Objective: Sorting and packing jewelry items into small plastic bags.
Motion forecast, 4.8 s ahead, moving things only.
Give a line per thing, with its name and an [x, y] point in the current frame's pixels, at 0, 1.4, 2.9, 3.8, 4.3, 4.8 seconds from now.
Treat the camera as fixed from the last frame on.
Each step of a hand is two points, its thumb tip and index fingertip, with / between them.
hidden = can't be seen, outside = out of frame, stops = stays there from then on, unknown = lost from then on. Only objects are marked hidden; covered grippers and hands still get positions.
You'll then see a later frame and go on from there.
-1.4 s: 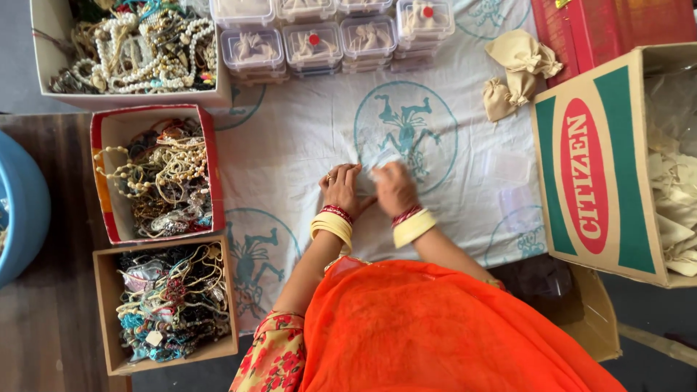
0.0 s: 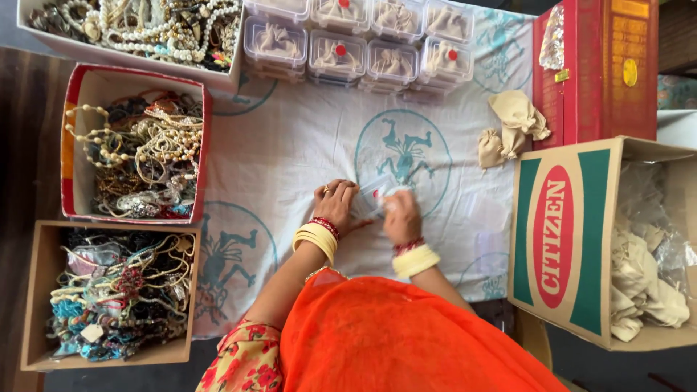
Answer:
light grey wiping cloth: [386, 193] [364, 202] [410, 228] [378, 253] [406, 219] [455, 233]
clear plastic box with hinged lid: [365, 196] [370, 191] [369, 194] [368, 188] [380, 202] [424, 254]
left hand: [368, 221]/[356, 185] [358, 212]/[352, 184] [370, 194]/[368, 184] [362, 171]/[364, 174] [372, 183]/[381, 180] [386, 237]/[456, 181]
right hand: [387, 206]/[382, 198] [363, 214]/[358, 208] [425, 221]/[415, 218] [392, 249]/[396, 238] [400, 234]/[410, 220] [432, 249]/[452, 240]

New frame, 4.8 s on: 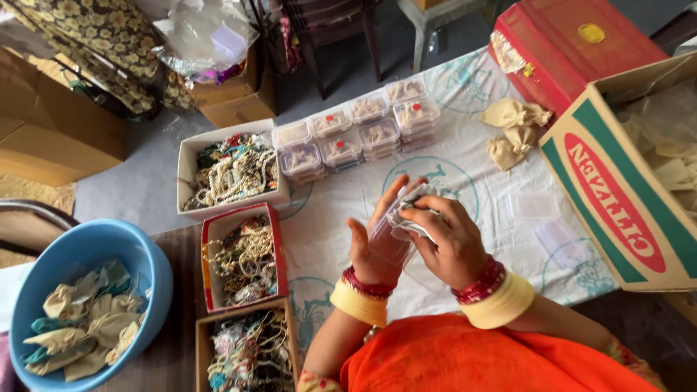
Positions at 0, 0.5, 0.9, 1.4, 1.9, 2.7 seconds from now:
light grey wiping cloth: [412, 209] [431, 183] [388, 241] [405, 228] [422, 219] [411, 214]
clear plastic box with hinged lid: [392, 231] [408, 234] [396, 218] [390, 225] [414, 244] [398, 232]
left hand: [340, 221]/[402, 177] [352, 228]/[412, 175] [329, 237]/[377, 172] [369, 243]/[381, 188] [388, 239]/[407, 201] [381, 223]/[393, 194]
right hand: [408, 229]/[404, 213] [418, 214]/[416, 199] [400, 266]/[385, 255] [406, 241]/[406, 231] [419, 228]/[418, 221] [405, 222]/[407, 213]

